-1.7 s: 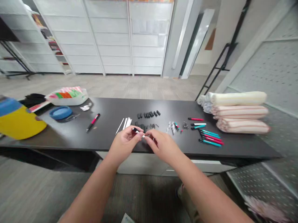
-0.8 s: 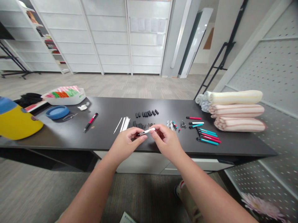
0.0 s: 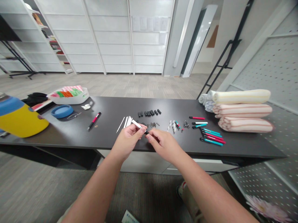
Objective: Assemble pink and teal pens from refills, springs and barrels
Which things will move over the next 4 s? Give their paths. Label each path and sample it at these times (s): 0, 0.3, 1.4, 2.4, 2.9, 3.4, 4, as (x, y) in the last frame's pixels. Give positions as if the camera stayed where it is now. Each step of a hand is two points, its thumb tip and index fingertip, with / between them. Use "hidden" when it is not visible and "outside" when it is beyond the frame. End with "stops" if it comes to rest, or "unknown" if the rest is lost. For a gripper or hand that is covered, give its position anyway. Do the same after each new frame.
white pen barrel with black clip: (139, 126) (140, 127) (139, 126) (138, 125) (152, 134) (150, 130) (148, 129)
left hand: (146, 129)/(146, 128) (147, 131)/(148, 128) (142, 124)/(141, 125) (141, 122)/(139, 124) (153, 130)/(152, 133) (152, 126)/(150, 130) (149, 125)/(148, 128)
right hand: (148, 137)/(150, 142) (147, 137)/(148, 140) (149, 136)/(150, 144) (175, 131)/(173, 135) (163, 139)/(164, 143) (169, 130)/(169, 131) (184, 131)/(185, 133)

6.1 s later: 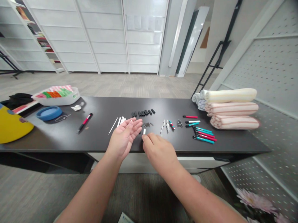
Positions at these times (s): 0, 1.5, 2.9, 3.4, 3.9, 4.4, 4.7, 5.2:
white pen barrel with black clip: (144, 133) (147, 139) stops
left hand: (134, 122)/(135, 119) (137, 123)/(140, 123) (138, 122)/(140, 123) (138, 123)/(140, 123) (143, 126)/(145, 124) (150, 134)/(148, 130) (142, 127)/(142, 128) (141, 128)/(142, 129)
right hand: (147, 142)/(144, 141) (175, 125)/(168, 122) (174, 125)/(169, 126) (175, 126)/(170, 128) (162, 130)/(156, 127) (160, 129)/(157, 131) (174, 134)/(173, 135) (171, 134)/(171, 135)

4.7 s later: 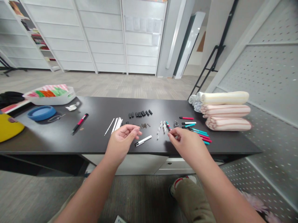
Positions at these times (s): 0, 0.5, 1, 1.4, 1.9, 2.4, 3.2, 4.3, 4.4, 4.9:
white pen barrel with black clip: (143, 141) (143, 141) (143, 141) (146, 141) (186, 117) (184, 118) (184, 119) (185, 123) stops
pink pen: (81, 123) (81, 123) (81, 123) (81, 123) (81, 123) (81, 123) (82, 122) (134, 138) (132, 140) (129, 133)
black pen grip sleeve: (76, 129) (76, 129) (76, 129) (76, 129) (76, 129) (76, 129) hidden (131, 134) (132, 134) (123, 126)
thin black pen tube: hidden hidden hidden hidden (130, 139) (108, 129) hidden hidden hidden hidden
left hand: (138, 128)/(139, 129) (138, 129)/(138, 130) (144, 143)/(141, 141) (141, 143)/(143, 143) (135, 136)/(137, 136) (114, 126)/(114, 127) (79, 127)/(75, 132) (128, 136)/(128, 131) (128, 135)/(126, 129) (116, 123)/(118, 122)
right hand: (171, 135)/(170, 137) (167, 135)/(168, 136) (167, 135)/(167, 136) (151, 144)/(148, 139) (192, 118)/(188, 117) (190, 117)/(190, 118) (189, 120)/(189, 120) (146, 141)/(143, 143) (141, 145)/(138, 145) (141, 141)/(142, 144)

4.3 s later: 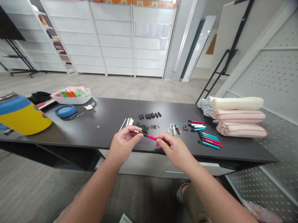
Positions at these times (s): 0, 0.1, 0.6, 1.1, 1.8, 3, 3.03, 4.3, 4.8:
pink pen: (149, 136) (147, 137) (144, 131) (144, 131) (147, 133) (154, 134) (154, 134) (157, 132) (209, 117)
black pen grip sleeve: (142, 133) (143, 133) (134, 126) (136, 126) (140, 130) (145, 131) (145, 131) (150, 129) (208, 111)
left hand: (142, 135)/(141, 130) (141, 133)/(140, 128) (131, 122)/(132, 121) (132, 122)/(134, 119) (136, 124)/(138, 126) (141, 125)/(142, 125) (142, 125)/(142, 126) (122, 120)/(120, 120) (157, 132)/(159, 131)
right hand: (157, 140)/(154, 142) (152, 144)/(150, 143) (152, 141)/(153, 144) (153, 138)/(151, 145) (153, 136)/(150, 143) (153, 135)/(152, 136) (153, 135)/(152, 135) (157, 135)/(155, 134) (207, 117)/(205, 120)

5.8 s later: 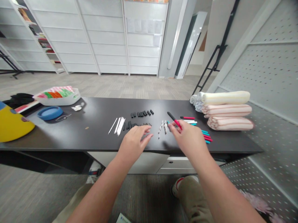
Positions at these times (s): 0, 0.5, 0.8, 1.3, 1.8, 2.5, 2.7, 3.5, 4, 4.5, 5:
pink pen: (176, 123) (184, 124) (184, 123) (141, 137) (132, 135) (132, 135) (132, 137) (133, 136) (133, 138) (138, 138) (138, 129)
black pen grip sleeve: (171, 116) (178, 119) (179, 118) (139, 126) hidden hidden hidden hidden hidden (138, 120) (141, 128)
left hand: (151, 136)/(151, 129) (144, 131)/(145, 131) (144, 131)/(144, 131) (142, 127)/(149, 126) (134, 124)/(136, 128) (135, 123)/(136, 128) (136, 124)/(135, 132) (136, 125)/(136, 127) (137, 126)/(132, 131) (141, 127)/(147, 131) (134, 132)/(137, 130)
right hand: (170, 126)/(173, 128) (180, 128)/(184, 131) (180, 127)/(184, 129) (143, 135)/(144, 148) (130, 132)/(132, 145) (131, 134)/(132, 146) (131, 135)/(132, 148) (133, 134)/(134, 147) (132, 138)/(131, 151) (138, 133)/(134, 142) (144, 129)/(143, 128)

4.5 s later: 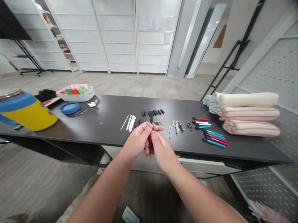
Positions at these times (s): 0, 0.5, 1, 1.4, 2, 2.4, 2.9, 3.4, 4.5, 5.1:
pink pen: (150, 135) (150, 127) (153, 141) (152, 151) (118, 131) (134, 135) (141, 136) (144, 136) (153, 140) (148, 138)
black pen grip sleeve: (151, 118) (153, 126) (156, 139) (158, 151) (181, 140) (176, 116) (166, 106) (165, 106) (165, 110) (165, 110)
left hand: (155, 124)/(159, 130) (146, 130)/(149, 128) (151, 141)/(147, 142) (153, 154)/(146, 152) (121, 135)/(121, 135) (133, 136)/(133, 136) (140, 139)/(139, 138) (143, 139)/(142, 138) (152, 142)/(150, 142) (146, 142)/(145, 140)
right hand: (151, 130)/(146, 139) (157, 127)/(154, 126) (155, 141)/(154, 147) (158, 154)/(160, 159) (179, 145)/(179, 151) (176, 118)/(172, 117) (166, 108)/(167, 109) (166, 107)/(166, 108) (159, 140)/(158, 145) (154, 140)/(152, 139)

